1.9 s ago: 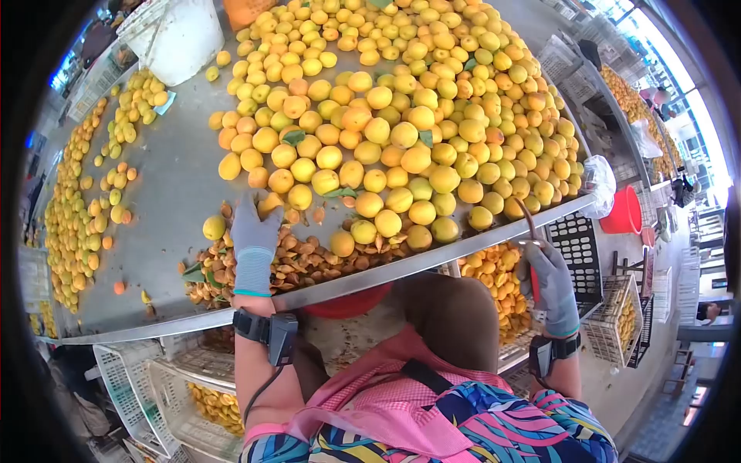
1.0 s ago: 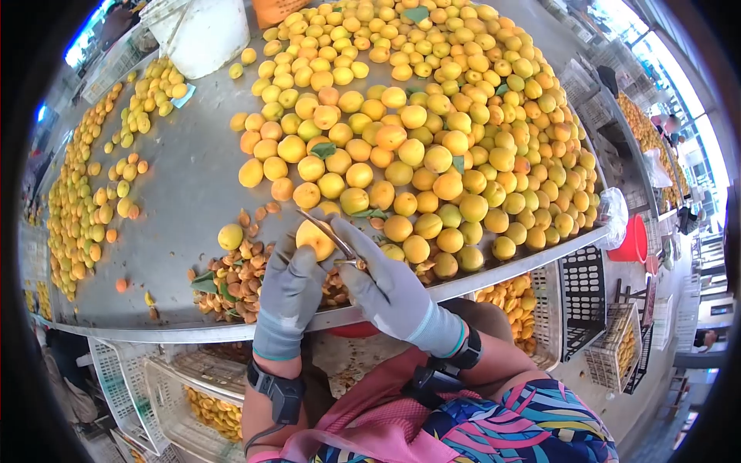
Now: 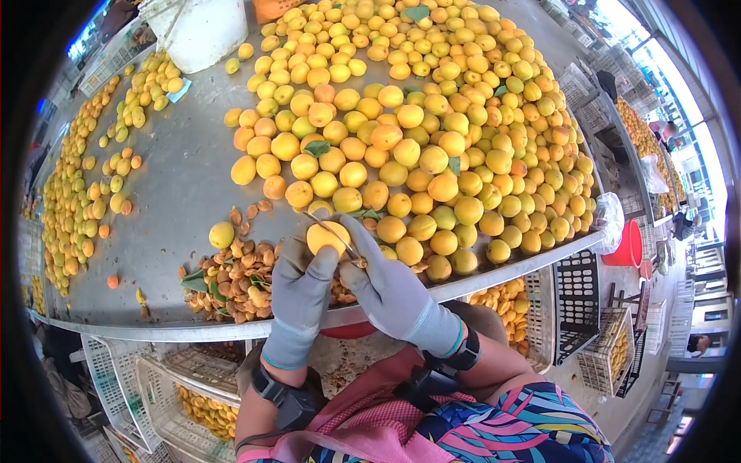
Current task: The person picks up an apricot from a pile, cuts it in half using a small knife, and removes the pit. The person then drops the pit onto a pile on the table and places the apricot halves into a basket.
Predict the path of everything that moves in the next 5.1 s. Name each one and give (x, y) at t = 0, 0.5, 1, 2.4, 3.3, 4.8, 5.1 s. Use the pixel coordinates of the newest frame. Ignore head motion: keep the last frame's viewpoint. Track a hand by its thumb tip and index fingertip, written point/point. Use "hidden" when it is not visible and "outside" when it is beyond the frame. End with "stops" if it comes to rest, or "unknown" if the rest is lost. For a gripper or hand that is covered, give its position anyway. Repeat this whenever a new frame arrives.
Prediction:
curved knife with red handle: (352, 253) (351, 259) (353, 261) (348, 269) (347, 272) (457, 217) (446, 229)
orange-yellow apricot: (328, 238) (324, 245) (327, 250) (320, 253) (316, 255) (340, 267) (346, 267)
left hand: (323, 249)/(320, 215) (311, 248)/(319, 218) (343, 268)/(324, 228) (337, 266)/(312, 227) (340, 260)/(319, 238) (368, 276)/(358, 247) (378, 273)/(357, 246)
right hand: (346, 273)/(356, 213) (348, 280)/(355, 216) (350, 284)/(351, 219) (340, 286)/(343, 221) (342, 291)/(340, 226) (425, 200)/(415, 191) (399, 229)/(398, 205)

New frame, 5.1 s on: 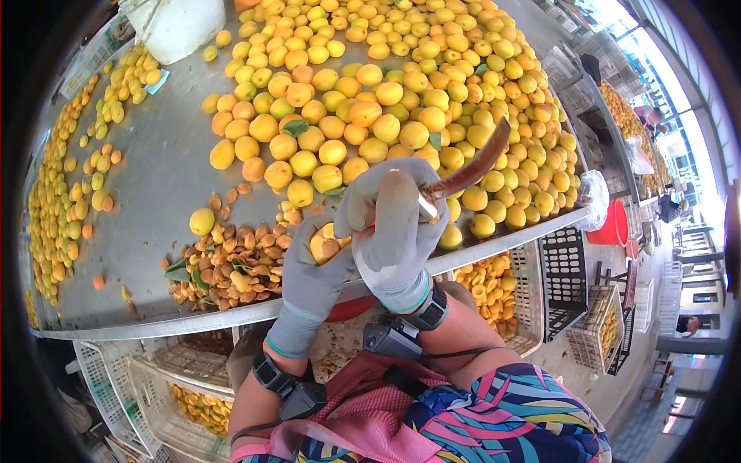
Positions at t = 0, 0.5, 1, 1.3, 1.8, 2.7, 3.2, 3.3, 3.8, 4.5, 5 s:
curved knife with red handle: (428, 192) (398, 187) (387, 170) (408, 159) (336, 199) (540, 255) (363, 201) (355, 207) (344, 222) (330, 228) (344, 238)
orange-yellow apricot: (328, 243) (331, 252) (340, 265) (333, 245) (272, 233) hidden hidden hidden hidden hidden hidden
greenish-yellow apricot: (203, 221) (203, 221) (203, 221) (203, 221) (203, 221) (220, 216) (312, 210) (310, 211) (311, 221) (300, 227) (295, 216)
left hand: (361, 247)/(338, 221) (359, 249)/(341, 230) (375, 276)/(373, 255) (358, 260)/(353, 232) (260, 218)/(279, 203) (225, 218)/(202, 202) (292, 215)/(314, 182) (288, 214)/(310, 181) (300, 232)/(315, 195) (307, 241)/(298, 199) (290, 227)/(293, 195)
right hand: (379, 193)/(377, 170) (333, 213)/(339, 188) (379, 163)/(363, 215) (421, 135)/(387, 171) (312, 203)/(308, 198) (536, 252)/(523, 248) (357, 216)/(345, 179) (347, 220)/(342, 176) (333, 240)/(334, 183) (336, 231)/(311, 205) (338, 254)/(335, 192)

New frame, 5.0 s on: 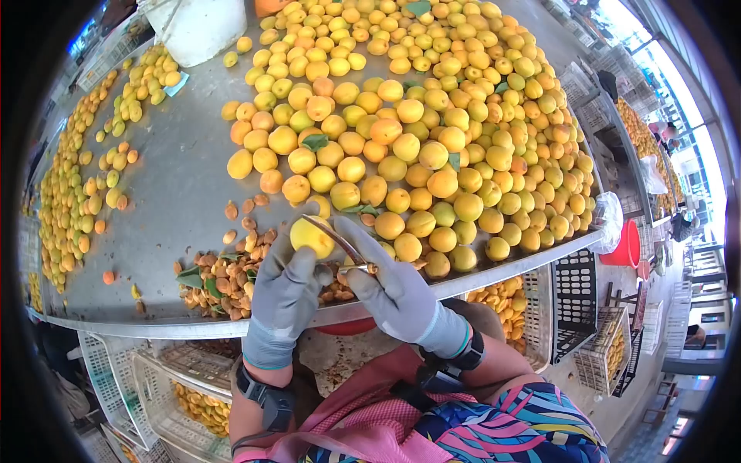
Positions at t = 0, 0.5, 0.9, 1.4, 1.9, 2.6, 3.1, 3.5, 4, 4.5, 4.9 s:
curved knife with red handle: (361, 262) (358, 268) (357, 271) (355, 270) (354, 269) (340, 269) (345, 276) (342, 276) (358, 290) (351, 278) (350, 273)
greenish-yellow apricot: (313, 236) (320, 246) (317, 250) (319, 252) (322, 257) (314, 251) (318, 254) (313, 258) (325, 278) (320, 260) (319, 256)
left hand: (308, 248)/(311, 214) (328, 261)/(319, 219) (323, 264)/(323, 221) (334, 269)/(319, 222) (339, 270)/(318, 223) (317, 254)/(314, 229) (341, 266)/(318, 234) (342, 266)/(315, 242) (348, 284)/(327, 257) (326, 270)/(320, 233) (324, 268)/(320, 238)
right hand: (354, 277)/(354, 215) (351, 286)/(355, 218) (350, 288)/(357, 216) (350, 288)/(358, 215) (349, 290)/(349, 221) (335, 289)/(338, 222) (338, 290)/(344, 222) (337, 296)/(340, 225) (356, 306)/(340, 243) (343, 295)/(344, 223) (341, 288)/(341, 223)

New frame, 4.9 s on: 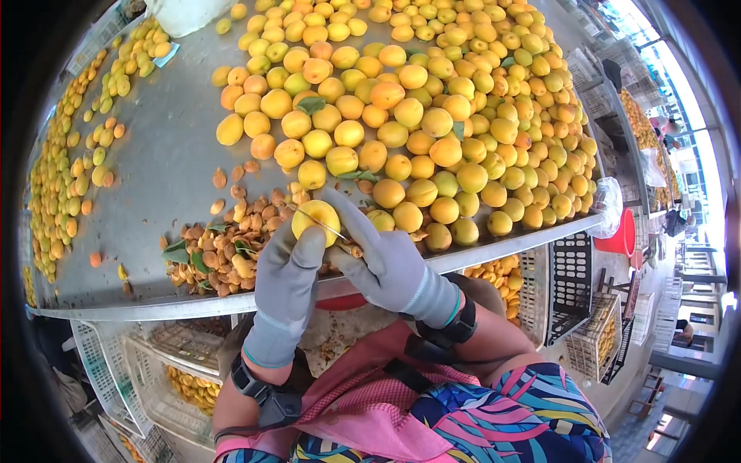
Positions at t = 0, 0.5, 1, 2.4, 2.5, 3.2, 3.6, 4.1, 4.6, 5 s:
curved knife with red handle: (348, 243) (350, 240) (351, 242) (351, 294) (356, 303) (365, 312) (358, 261) (343, 251) (343, 248) (348, 246)
greenish-yellow apricot: (315, 223) (312, 222) (313, 221) (322, 282) (326, 295) (335, 303) (321, 242) (312, 234) (311, 229) (316, 229)
left hand: (320, 237)/(315, 205) (333, 238)/(304, 194) (331, 236)/(311, 197) (354, 296)/(349, 269) (356, 309)/(348, 279) (357, 311)/(358, 285) (338, 256)/(326, 224) (329, 249)/(317, 208) (321, 246)/(314, 203) (328, 243)/(311, 202)
right hand: (338, 259)/(339, 187) (340, 264)/(338, 189) (343, 263)/(339, 189) (337, 306)/(304, 250) (345, 319)/(305, 268) (361, 327)/(317, 287) (338, 280)/(338, 192) (334, 270)/(331, 196) (332, 265)/(333, 193) (338, 264)/(332, 196)

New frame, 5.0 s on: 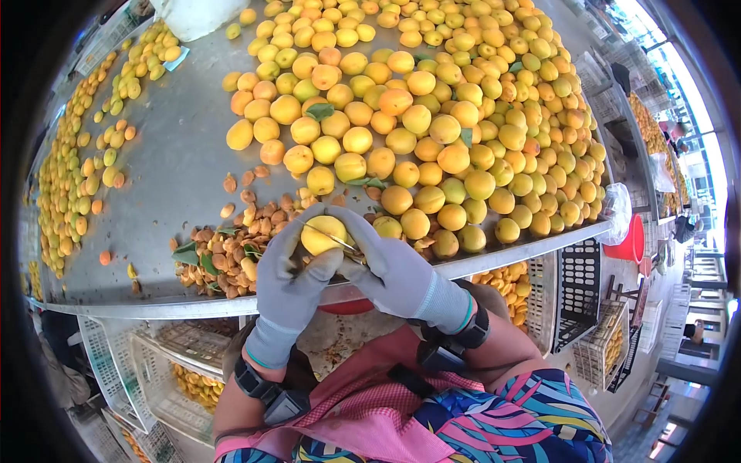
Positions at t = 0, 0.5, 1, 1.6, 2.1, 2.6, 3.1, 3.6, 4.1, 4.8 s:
curved knife with red handle: (354, 252) (356, 256) (353, 256) (350, 260) (336, 284) (353, 313) (357, 298) (357, 272) (349, 268) (360, 258)
greenish-yellow apricot: (323, 235) (325, 240) (327, 239) (318, 245) (314, 272) (323, 308) (326, 289) (330, 258) (326, 250) (280, 235)
left hand: (334, 249)/(318, 209) (330, 248)/(326, 214) (337, 250)/(324, 219) (347, 257)/(323, 226) (339, 278)/(333, 254) (353, 317)/(358, 292) (350, 306)/(346, 264) (340, 270)/(332, 244) (335, 262)/(333, 236) (288, 240)/(283, 204)
right hand: (344, 270)/(340, 203) (347, 275)/(340, 208) (347, 275)/(345, 209) (338, 279)/(333, 209) (323, 303)/(296, 241) (350, 333)/(303, 290) (343, 322)/(314, 267) (328, 297)/(324, 235) (321, 289)/(317, 232) (343, 245)/(345, 207)

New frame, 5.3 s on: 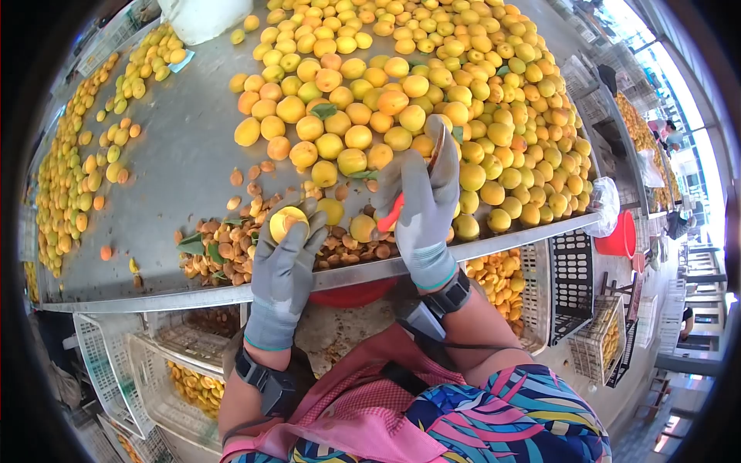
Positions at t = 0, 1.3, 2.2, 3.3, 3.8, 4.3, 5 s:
curved knife with red handle: (417, 183) (437, 172) (369, 197) (403, 150) (358, 183) (356, 193) (438, 160)
greenish-yellow apricot: (288, 225) (345, 231) hidden (342, 229) (309, 197) (304, 200) (331, 219)
left hand: (293, 226)/(291, 200) (373, 229)/(354, 216) (375, 249)/(366, 208) (378, 256)/(378, 216) (343, 221)/(305, 156) (318, 208)/(315, 177) (338, 226)/(340, 194)
right hand: (409, 154)/(427, 123) (383, 163)/(368, 167) (323, 216)/(329, 205) (380, 146)/(360, 156) (340, 182)/(328, 181) (340, 218)/(321, 200) (414, 156)/(406, 153)

